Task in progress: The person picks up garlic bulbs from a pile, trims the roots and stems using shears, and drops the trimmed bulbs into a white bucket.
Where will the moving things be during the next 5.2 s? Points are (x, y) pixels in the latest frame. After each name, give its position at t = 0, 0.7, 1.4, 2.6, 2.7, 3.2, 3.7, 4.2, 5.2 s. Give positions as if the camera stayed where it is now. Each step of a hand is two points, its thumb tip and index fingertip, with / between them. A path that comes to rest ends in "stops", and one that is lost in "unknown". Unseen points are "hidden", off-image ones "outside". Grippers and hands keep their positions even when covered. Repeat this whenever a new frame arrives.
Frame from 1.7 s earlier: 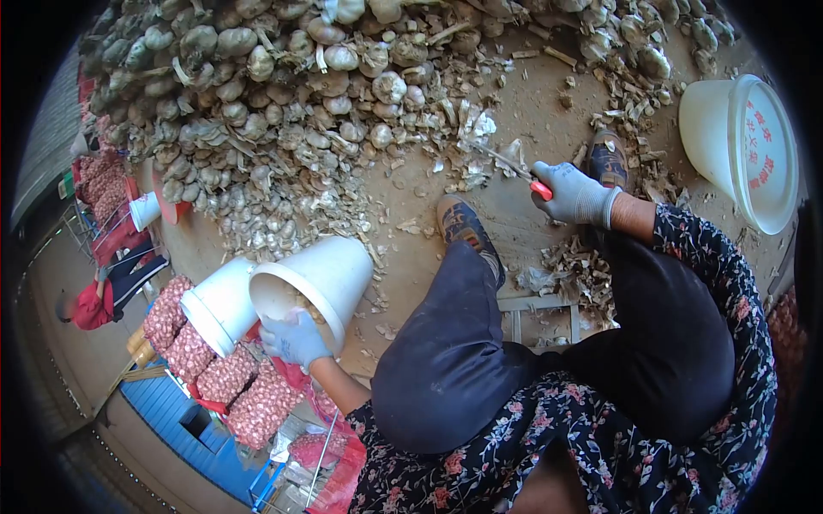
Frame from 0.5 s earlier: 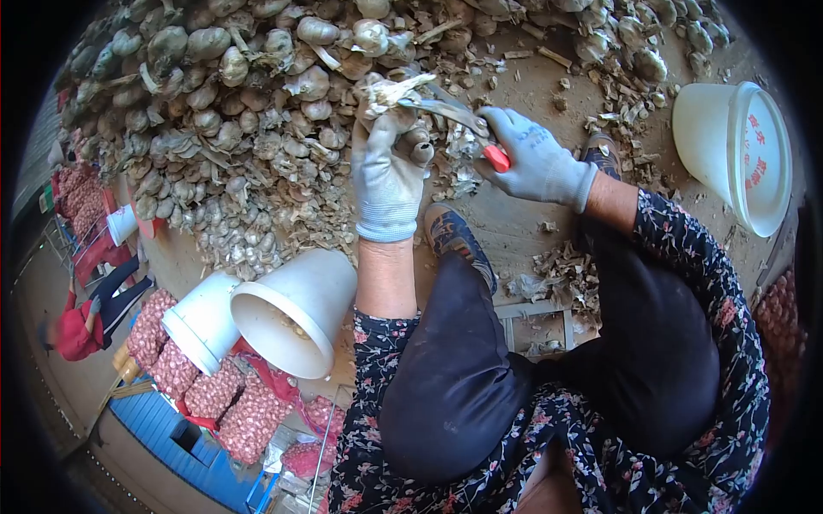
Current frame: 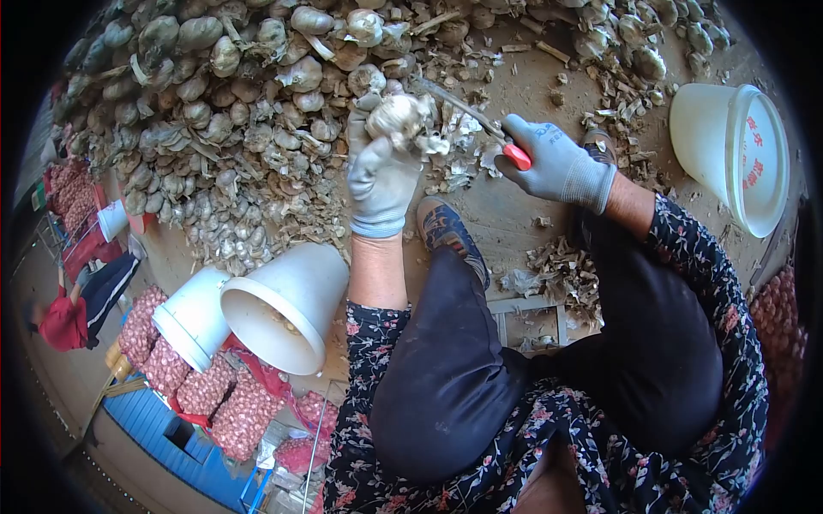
red-handled shears: (495, 134) (470, 146) (502, 143) (498, 137) (490, 137) (503, 126) (489, 143) (504, 142) (489, 93)
garlic bulb: (396, 120) (394, 140) hidden hidden hidden hidden hidden hidden hidden
garlic bulb: (364, 26) (364, 26) (364, 26) (402, 102) (395, 106) (390, 122) (410, 134) (264, 315) hidden
garlic bulb: (311, 21) (311, 21) (311, 21) (311, 21) (311, 21) (311, 21) (311, 21) (311, 21) (392, 75)
left hand: (387, 136)/(371, 95) (426, 155)/(363, 103) (272, 209)/(252, 192) (417, 130)/(390, 78) (435, 128)/(406, 88) (419, 148)/(380, 91) (431, 155)/(412, 109) (264, 299)/(231, 293) (421, 99)/(379, 53)
right hand: (500, 165)/(508, 140) (493, 171)/(500, 143) (524, 163)/(529, 150) (510, 167)/(519, 141) (507, 166)/(511, 137) (518, 160)/(518, 121) (507, 167)/(515, 146) (519, 171)/(529, 154) (507, 120)/(519, 82)

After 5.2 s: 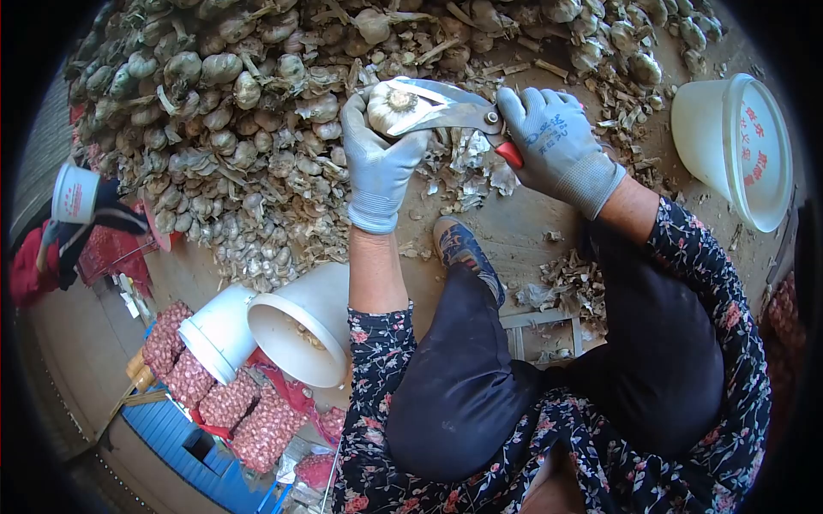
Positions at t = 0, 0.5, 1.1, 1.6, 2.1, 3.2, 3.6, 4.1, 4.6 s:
red-handled shears: (486, 118) (494, 139) (516, 144) (500, 146) (515, 162) (521, 176) (485, 178) (508, 176) (480, 181)
garlic bulb: (396, 109) (409, 117) (419, 132) (449, 148) (394, 137) hidden hidden hidden hidden
small garlic bulb: (373, 160) (373, 160) (373, 160) (373, 160) hidden (374, 157) (410, 175) (403, 194) (409, 188)
left hand: (422, 129)/(384, 89) (447, 135)/(387, 96) (453, 141)/(417, 114) (473, 164)/(453, 132) (402, 149)/(387, 118) (384, 167)/(363, 150) (421, 173)/(416, 170) (416, 196)/(394, 178) (432, 196)/(381, 156)
right hand: (505, 142)/(512, 105) (512, 166)/(520, 134) (526, 167)/(538, 145) (518, 166)/(522, 140) (524, 193)/(536, 169) (532, 200)/(544, 183) (500, 197)/(508, 174) (519, 199)/(533, 186) (502, 201)/(504, 169)

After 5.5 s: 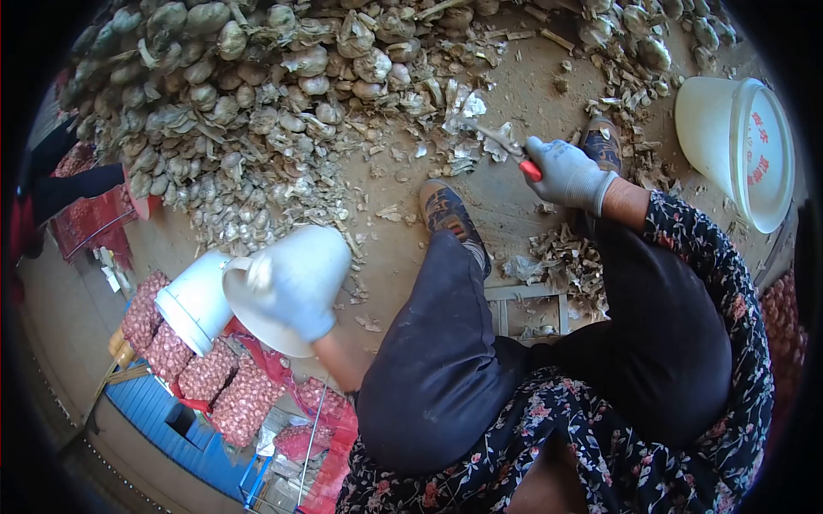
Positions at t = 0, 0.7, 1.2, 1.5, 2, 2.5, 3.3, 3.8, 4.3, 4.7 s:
red-handled shears: (512, 150) (513, 132) (492, 121) (498, 115) (493, 126) (505, 124) (483, 142) (502, 151) (515, 102) (504, 122)
garlic bulb: (372, 66) (383, 75) (396, 104) (401, 105) (415, 110) (436, 120) (420, 130) hidden hidden hidden
pinkish garlic bulb: (397, 76) (397, 76) (397, 76) (397, 76) (397, 76) (397, 76) (397, 76) (397, 76) (410, 97) (419, 110)
left hand: (281, 264)/(271, 252) (395, 70)/(372, 68) (399, 111)/(385, 82) (429, 117)/(391, 80) (449, 123)/(406, 92) (465, 139)/(432, 100) (404, 121)/(408, 103) (254, 267)/(232, 267) (409, 120)/(409, 96) (422, 118)/(413, 101)
right hand: (529, 171)/(537, 156) (534, 156)/(542, 138) (512, 146)/(518, 122) (517, 145)/(526, 119) (513, 152)/(521, 127) (526, 143)/(528, 117) (490, 177)/(498, 152) (516, 178)/(519, 166) (534, 119)/(533, 102) (536, 147)/(536, 123)

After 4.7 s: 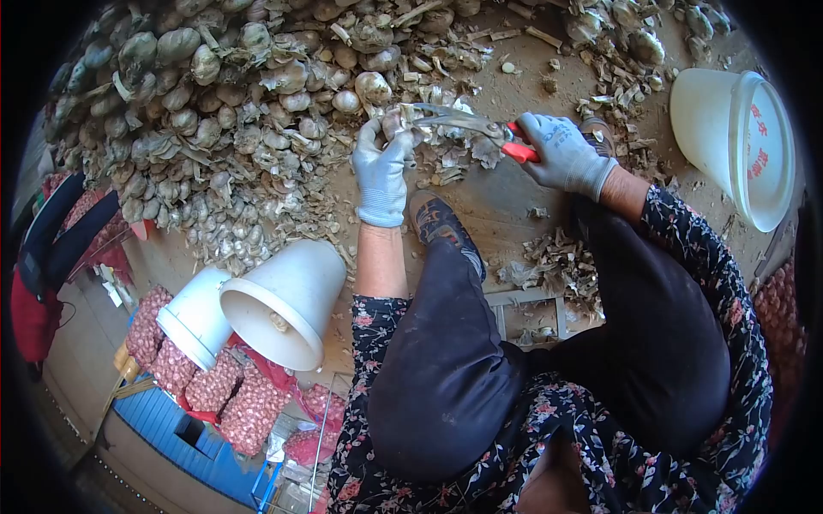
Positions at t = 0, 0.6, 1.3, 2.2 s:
red-handled shears: (490, 130) (497, 127) (471, 135) (505, 136)
pinkish garlic bulb: (400, 125) (373, 146) (343, 165) hidden
left hand: (404, 132)/(394, 114) (389, 152)/(384, 118) (400, 155)/(367, 113) (260, 316)/(243, 318)
right hand: (524, 154)/(524, 128) (517, 153)/(527, 137) (514, 160)/(513, 123) (529, 164)/(536, 154)

